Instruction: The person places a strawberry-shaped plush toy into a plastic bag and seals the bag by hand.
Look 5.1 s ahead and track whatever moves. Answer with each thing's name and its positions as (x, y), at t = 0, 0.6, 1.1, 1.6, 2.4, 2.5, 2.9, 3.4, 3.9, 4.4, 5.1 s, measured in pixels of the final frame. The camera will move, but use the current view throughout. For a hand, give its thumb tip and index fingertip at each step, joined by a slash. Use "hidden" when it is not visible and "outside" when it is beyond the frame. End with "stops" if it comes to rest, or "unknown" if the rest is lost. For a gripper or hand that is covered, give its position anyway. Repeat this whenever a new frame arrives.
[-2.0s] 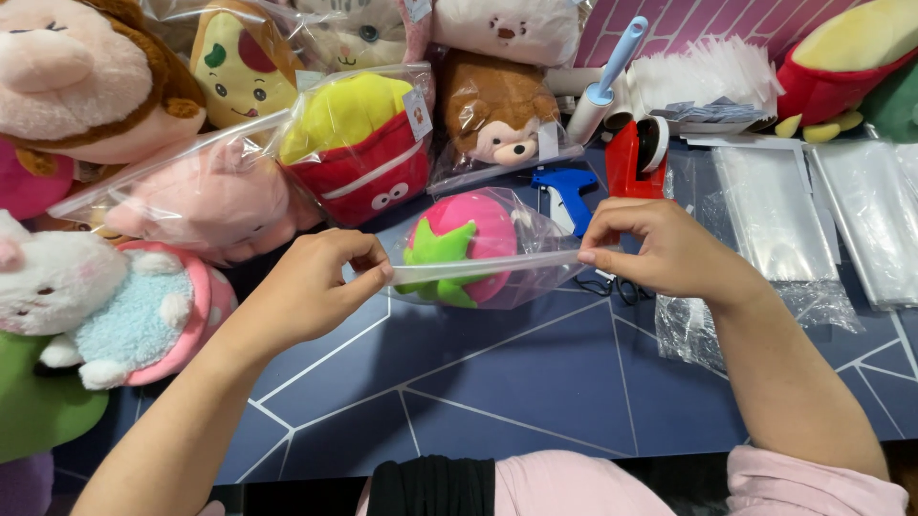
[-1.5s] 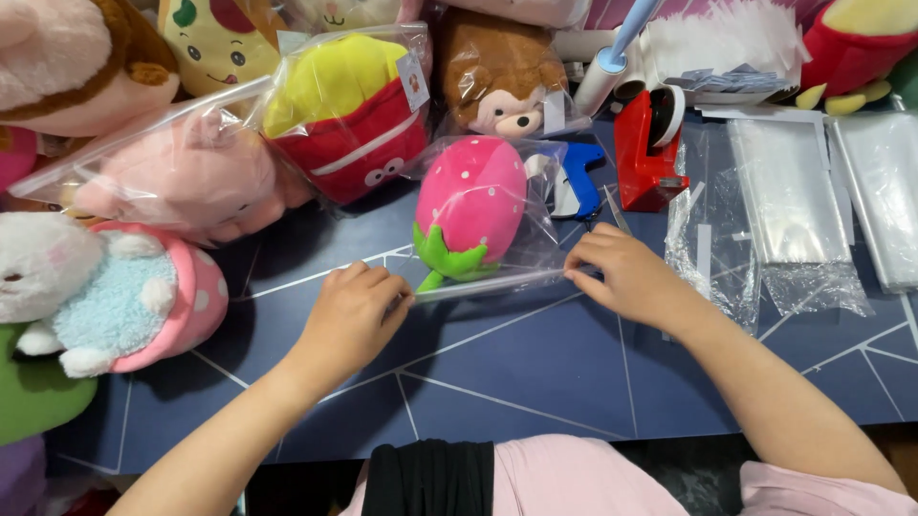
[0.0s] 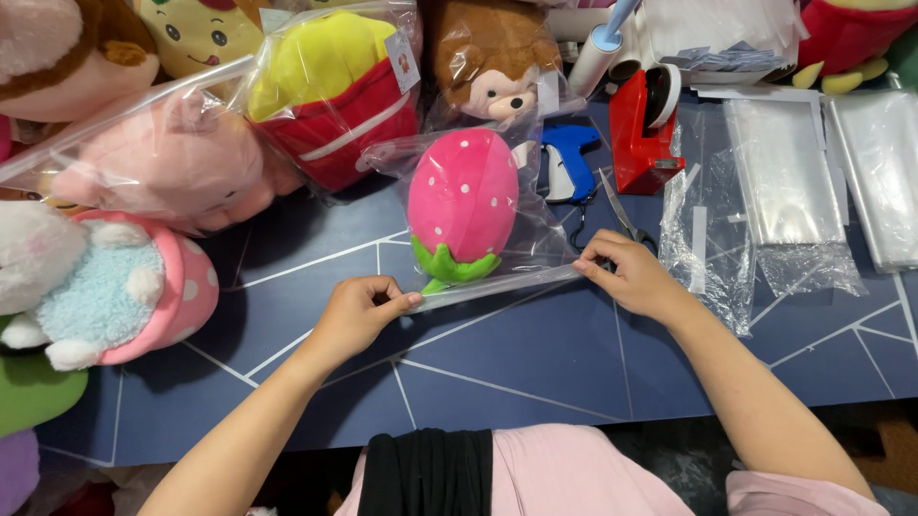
left hand: (415, 295)/(398, 316) (413, 301)/(408, 310) (402, 288)/(403, 290) (399, 290)/(433, 287) (399, 300)/(441, 288) (403, 295)/(435, 289) stops
right hand: (575, 262)/(585, 275) (583, 255)/(585, 265) (580, 253)/(588, 260) (586, 253)/(586, 243) (678, 156)/(666, 156) (675, 153)/(670, 155) (678, 149)/(675, 151) (681, 162)/(676, 162) (684, 168)/(679, 171) (678, 172)/(673, 177) (669, 177)/(669, 179)

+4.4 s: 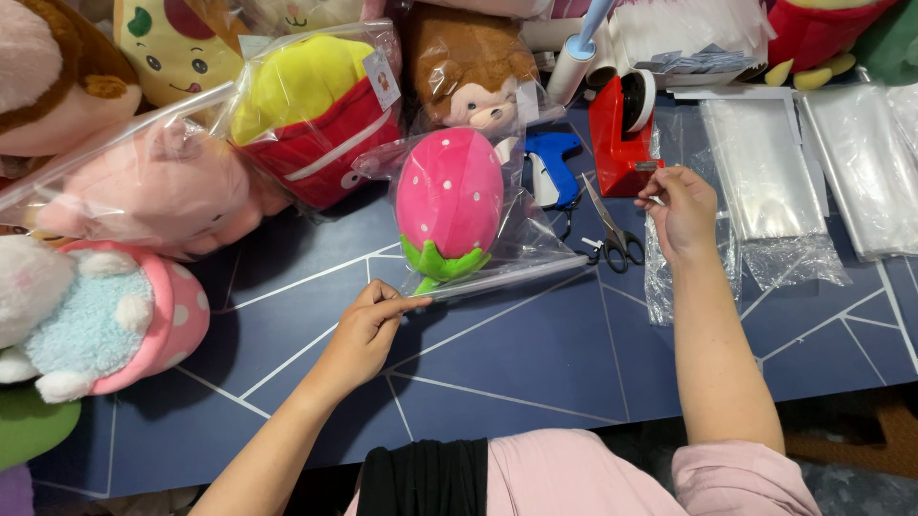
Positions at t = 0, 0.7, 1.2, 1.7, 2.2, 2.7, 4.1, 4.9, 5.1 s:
pink strawberry plush toy: (448, 202) (446, 204) (444, 203) (445, 203) (446, 203) (444, 204) (453, 213) (454, 254) (456, 283)
clear plastic bag: (468, 215) (465, 216) (466, 215) (465, 215) (467, 215) (465, 216) (465, 231) (476, 261) (486, 278)
left hand: (393, 310)/(425, 301) (392, 315)/(424, 306) (396, 314)/(427, 306) (397, 313)/(428, 306) (398, 313)/(428, 308) (397, 313)/(428, 306) (390, 324)/(388, 328) (370, 306)/(366, 309) (359, 275)/(336, 259)
right hand: (658, 173)/(654, 179) (650, 179)/(650, 181) (646, 180)/(652, 183) (650, 191)/(655, 188) (641, 191)/(644, 189) (636, 196)/(647, 195) (536, 302)/(538, 301) (576, 285)/(569, 288) (601, 257)/(606, 239)

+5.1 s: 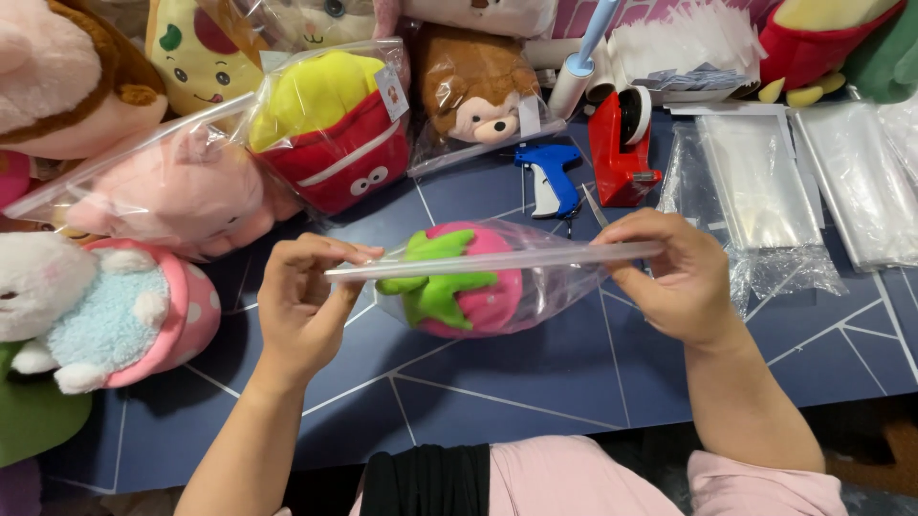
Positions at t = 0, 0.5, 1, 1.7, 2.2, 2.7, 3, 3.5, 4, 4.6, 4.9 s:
pink strawberry plush toy: (459, 280) (477, 311) (474, 276) (456, 300) (435, 273) (400, 280) (412, 289) (427, 280) (422, 287) (427, 287) (422, 293)
clear plastic bag: (488, 275) (496, 265) (476, 203) (482, 230) (462, 212) (415, 215) (431, 232) (436, 214) (436, 192) (441, 192) (443, 202)
left hand: (366, 271)/(345, 255) (381, 234)/(337, 178) (413, 262)/(416, 224) (413, 226)/(406, 224) (356, 180)/(385, 174) (291, 186)/(325, 177) (309, 204)/(344, 195) (284, 137)/(276, 116) (243, 118)/(242, 127) (243, 130)/(261, 135) (239, 151)/(271, 125)
right hand: (597, 256)/(602, 239) (617, 221)/(662, 172) (685, 219)/(744, 136) (545, 249)/(535, 212) (582, 182)/(546, 179) (622, 158)/(584, 157) (568, 224)/(509, 207) (611, 81)/(591, 75) (670, 72)/(671, 58) (695, 72)/(693, 61) (647, 135)/(669, 76)

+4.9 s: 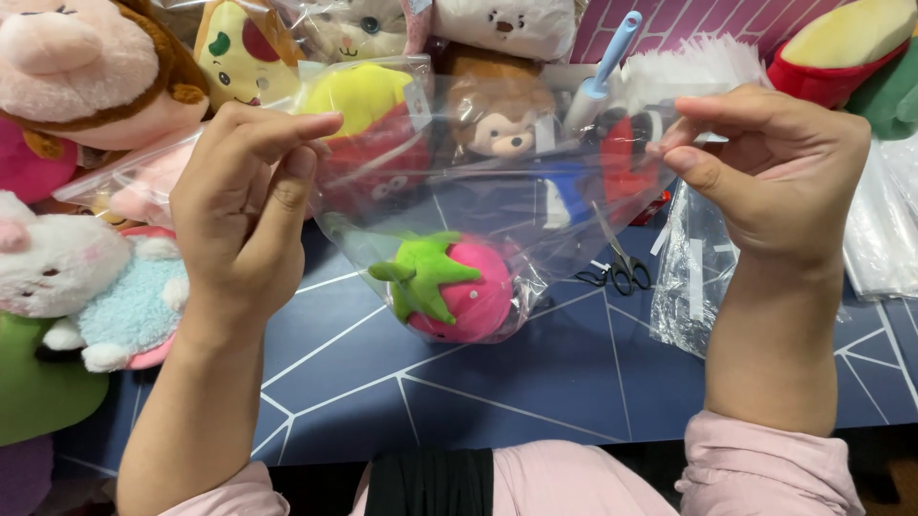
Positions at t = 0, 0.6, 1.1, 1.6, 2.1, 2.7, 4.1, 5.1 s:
pink strawberry plush toy: (449, 287) (457, 286) (465, 281) (467, 278) (467, 278) (472, 270) (470, 271) (465, 266)
clear plastic bag: (473, 204) (483, 218) (487, 220) (486, 208) (485, 208) (490, 201) (488, 222) (483, 210)
left hand: (299, 145)/(328, 123) (324, 167)/(344, 146) (336, 158)/(328, 164) (301, 123)/(289, 104) (299, 121)/(261, 102) (305, 117)/(263, 81) (314, 148)/(314, 100) (319, 122)/(294, 88)
right hand: (664, 153)/(686, 101) (677, 127)/(684, 116) (692, 132)/(699, 125) (695, 115)/(697, 99) (698, 110)/(699, 103) (715, 100)/(703, 114) (660, 150)/(658, 137) (686, 141)/(679, 123)

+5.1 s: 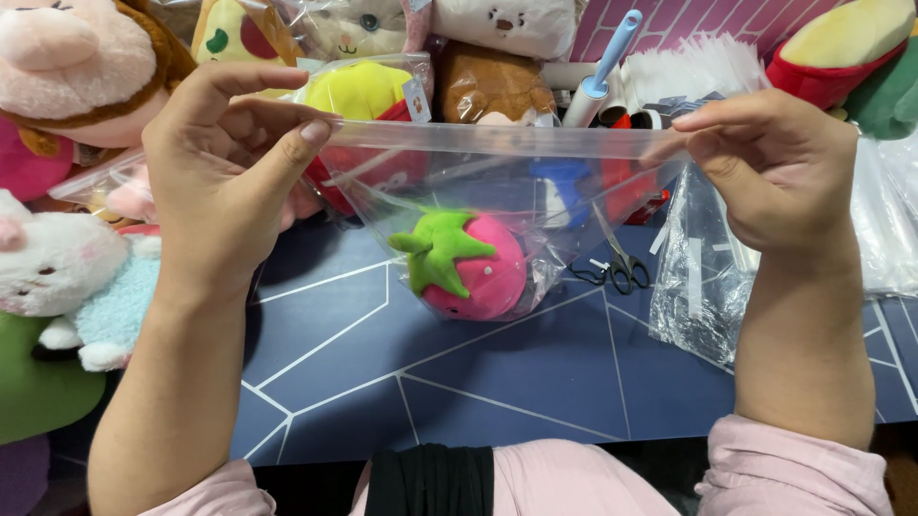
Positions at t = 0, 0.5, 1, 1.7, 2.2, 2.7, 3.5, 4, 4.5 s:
left hand: (320, 120)/(296, 86) (323, 134)/(310, 84) (325, 140)/(306, 78) (358, 159)/(365, 138) (356, 151)/(349, 113) (336, 144)/(326, 90) (324, 151)/(347, 104) (348, 186)/(374, 133) (361, 167)/(367, 130)
right hand: (688, 140)/(681, 123) (692, 135)/(662, 145) (668, 179)/(666, 139) (644, 158)/(643, 150) (653, 155)/(655, 139) (663, 136)/(659, 120) (678, 149)/(631, 132) (624, 165)/(613, 145) (631, 162)/(627, 159)

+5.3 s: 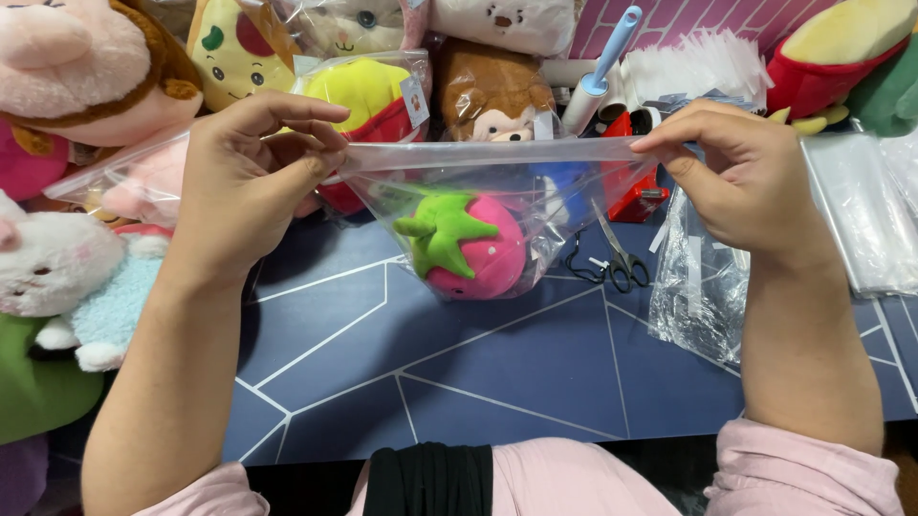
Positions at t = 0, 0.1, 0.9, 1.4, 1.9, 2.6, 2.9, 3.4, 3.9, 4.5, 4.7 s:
pink strawberry plush toy: (466, 245) (466, 245) (466, 246) (468, 244) (467, 247) (463, 251) (465, 252) (463, 251) (458, 221) (463, 229) (462, 231)
clear plastic bag: (483, 211) (484, 211) (483, 221) (485, 221) (486, 224) (481, 225) (480, 231) (479, 234) (480, 205) (483, 225) (482, 227)
left hand: (327, 154)/(343, 120) (330, 153)/(347, 116) (341, 183)/(374, 145) (359, 173)/(378, 146) (358, 171)/(372, 145) (354, 170)/(350, 92) (350, 175)/(355, 104) (359, 198)/(376, 142) (369, 157)/(375, 129) (371, 215)/(374, 137) (361, 215)/(368, 141)
right hand: (659, 143)/(640, 146) (669, 153)/(631, 142) (619, 172)/(609, 157) (623, 168)/(616, 168) (633, 181)/(619, 178) (654, 182)/(606, 181) (628, 194)/(596, 177) (599, 203)/(586, 183) (609, 155)/(606, 150) (632, 210)/(605, 190) (630, 209)/(606, 204)

